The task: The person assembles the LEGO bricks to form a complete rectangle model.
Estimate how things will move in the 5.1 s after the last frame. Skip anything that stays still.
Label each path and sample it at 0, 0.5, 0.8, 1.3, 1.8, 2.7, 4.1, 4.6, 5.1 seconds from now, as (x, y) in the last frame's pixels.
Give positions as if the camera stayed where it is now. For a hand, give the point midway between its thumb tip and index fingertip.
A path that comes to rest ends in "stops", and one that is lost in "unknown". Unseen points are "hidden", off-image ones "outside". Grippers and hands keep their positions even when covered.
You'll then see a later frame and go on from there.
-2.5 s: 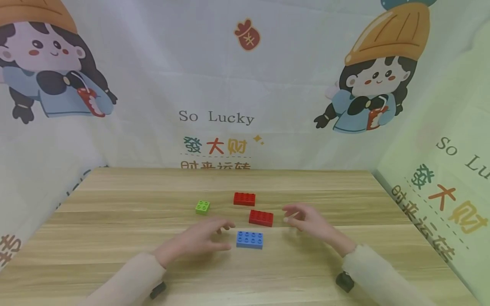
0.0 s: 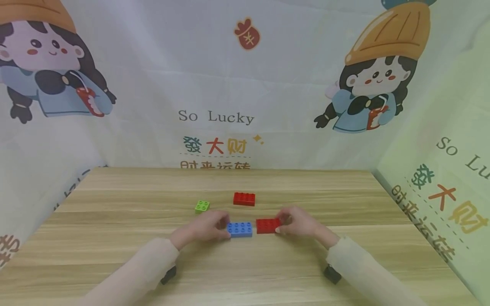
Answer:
right hand: (268, 220) (268, 222) (268, 223) (268, 223) (268, 220) (254, 185) (241, 195) (243, 193) (248, 195)

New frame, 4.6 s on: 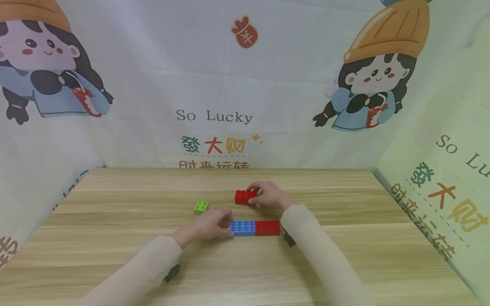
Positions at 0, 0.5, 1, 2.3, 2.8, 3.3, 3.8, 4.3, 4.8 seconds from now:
red 2x4 brick: (246, 197) (251, 198) (254, 205) (257, 222) stops
left hand: (228, 223) (228, 224) (228, 224) (228, 224) (228, 224) (228, 224) (237, 216) (242, 218) (242, 218)
right hand: (242, 193) (247, 194) (251, 201) (253, 216) (252, 217) (251, 218) (252, 218) (252, 218) (255, 216)

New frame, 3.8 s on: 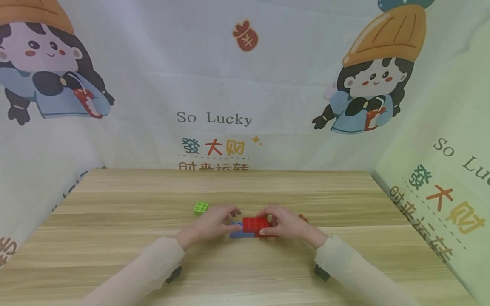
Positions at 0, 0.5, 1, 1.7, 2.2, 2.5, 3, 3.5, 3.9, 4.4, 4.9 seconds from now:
right hand: (251, 220) (251, 220) (255, 217) (255, 217) (255, 218) (255, 218) (255, 217) (255, 218) (263, 211) (291, 212) (293, 214)

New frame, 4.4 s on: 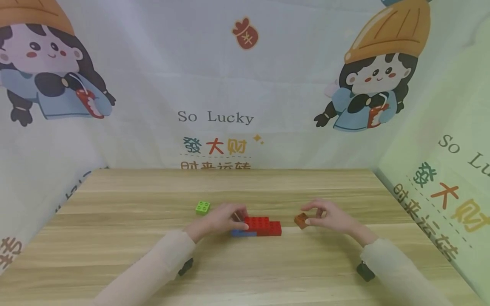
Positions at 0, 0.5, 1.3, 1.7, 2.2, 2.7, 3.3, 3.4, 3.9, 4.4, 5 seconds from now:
orange 2x2 brick: (302, 221) (302, 221) (302, 220) (302, 221) (300, 224) (291, 226) (280, 221) (279, 221) (276, 223) stops
right hand: (293, 211) (295, 213) (293, 215) (293, 217) (290, 220) (282, 220) (270, 217) (269, 217) (266, 217) stops

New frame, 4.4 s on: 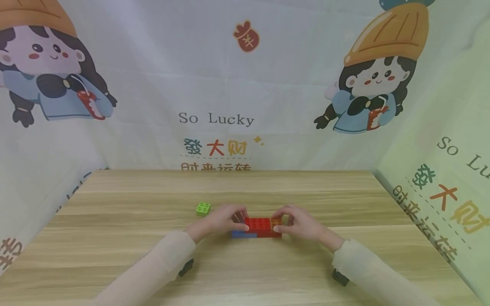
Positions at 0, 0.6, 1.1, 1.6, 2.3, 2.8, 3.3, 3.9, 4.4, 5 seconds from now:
left hand: (243, 220) (243, 220) (242, 220) (243, 219) (242, 219) (243, 220) (240, 216) (213, 199) (203, 202) (203, 203)

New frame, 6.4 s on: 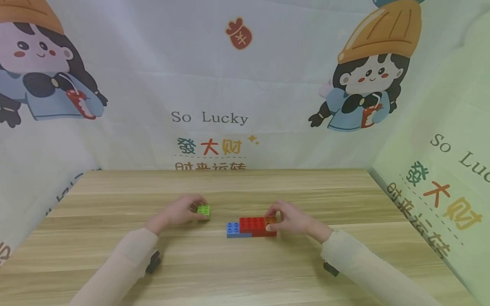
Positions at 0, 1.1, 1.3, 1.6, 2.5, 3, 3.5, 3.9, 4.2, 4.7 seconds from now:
lime green 2x2 brick: (204, 211) (227, 222) (229, 221) (232, 222) stops
left hand: (205, 208) (227, 218) (229, 218) (230, 219) (231, 222) (231, 221) (231, 221) stops

